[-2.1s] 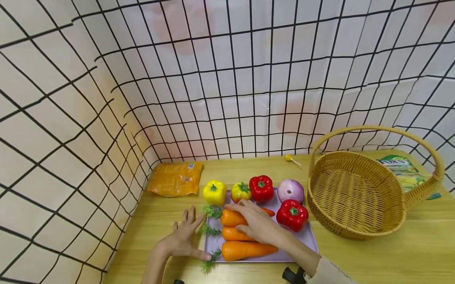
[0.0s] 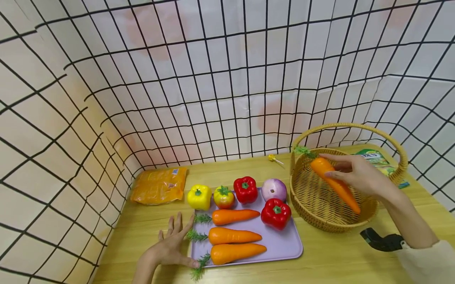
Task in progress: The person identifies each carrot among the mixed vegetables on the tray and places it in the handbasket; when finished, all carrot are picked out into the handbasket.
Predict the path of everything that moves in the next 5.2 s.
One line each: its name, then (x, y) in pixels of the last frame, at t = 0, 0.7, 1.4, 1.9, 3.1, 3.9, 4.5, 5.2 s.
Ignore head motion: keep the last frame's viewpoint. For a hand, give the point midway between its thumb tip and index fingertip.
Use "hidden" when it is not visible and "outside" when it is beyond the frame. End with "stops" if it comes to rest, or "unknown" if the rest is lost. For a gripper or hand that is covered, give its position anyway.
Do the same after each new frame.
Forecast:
orange carrot with green leaves: (334, 181) (334, 167) (334, 168) (335, 173) (335, 178) (327, 174) stops
right hand: (325, 163) (329, 148) (324, 154) (320, 163) (321, 169) (319, 163) (294, 191) (224, 212)

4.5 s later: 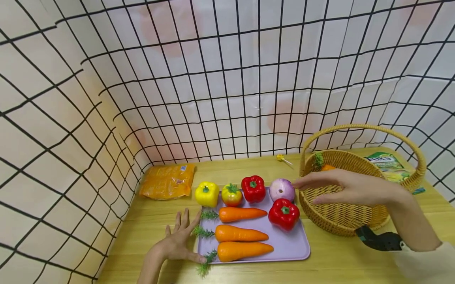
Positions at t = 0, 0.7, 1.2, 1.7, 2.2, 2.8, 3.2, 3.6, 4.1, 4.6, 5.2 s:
orange carrot with green leaves: (241, 215) (238, 214) (238, 215) (237, 218) (234, 218) (246, 207) (280, 187) (321, 168) (351, 166) (357, 162) (341, 176)
right hand: (304, 192) (231, 210) (235, 213) (234, 217) (230, 214) (242, 203) (278, 183) (317, 164) (343, 157) (347, 152) (330, 167)

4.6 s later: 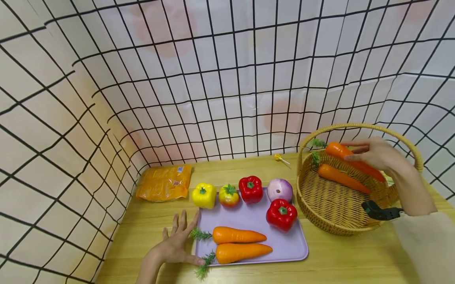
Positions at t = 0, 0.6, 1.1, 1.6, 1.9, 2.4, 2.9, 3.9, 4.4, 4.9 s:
orange carrot with green leaves: (354, 161) (338, 175) (335, 180) (335, 183) stops
right hand: (345, 151) (327, 166) (326, 172) (326, 175) (327, 177) (329, 177) (328, 178) (328, 167) (296, 196) (228, 231)

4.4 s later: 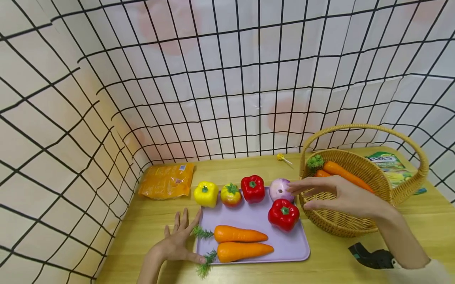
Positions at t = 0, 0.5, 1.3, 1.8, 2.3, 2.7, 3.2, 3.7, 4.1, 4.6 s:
orange carrot with green leaves: (240, 234) (240, 234) (237, 234) (238, 234) (239, 234) (247, 225) (295, 185) (337, 169) (348, 173) (353, 168)
right hand: (299, 196) (229, 230) (225, 233) (225, 231) (226, 230) (236, 219) (285, 181) (326, 159) (332, 164) (339, 157)

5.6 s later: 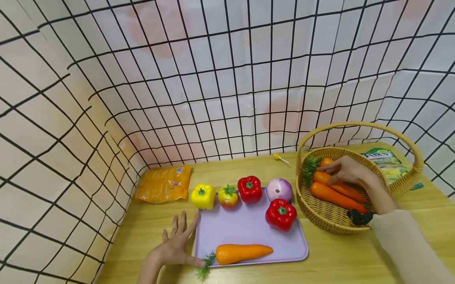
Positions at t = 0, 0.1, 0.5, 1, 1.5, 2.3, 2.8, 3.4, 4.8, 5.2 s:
large orange carrot with green leaves: (242, 253) (242, 253) (242, 253) (242, 253) (242, 253) (242, 253) (242, 253) (240, 252) (330, 175) (344, 172)
right hand: (324, 177) (325, 176) (325, 175) (326, 174) (327, 168) (272, 212) (225, 248) (224, 256) (309, 173) (323, 163)

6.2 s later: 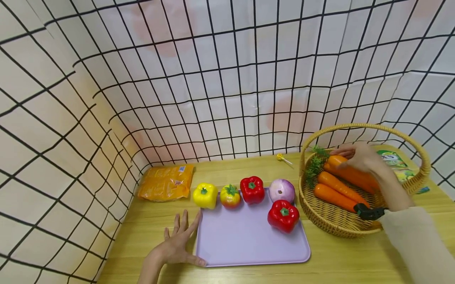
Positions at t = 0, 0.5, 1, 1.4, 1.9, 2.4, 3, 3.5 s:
large orange carrot with green leaves: (353, 173) (348, 178) (343, 187) stops
right hand: (337, 160) (331, 168) (325, 178) stops

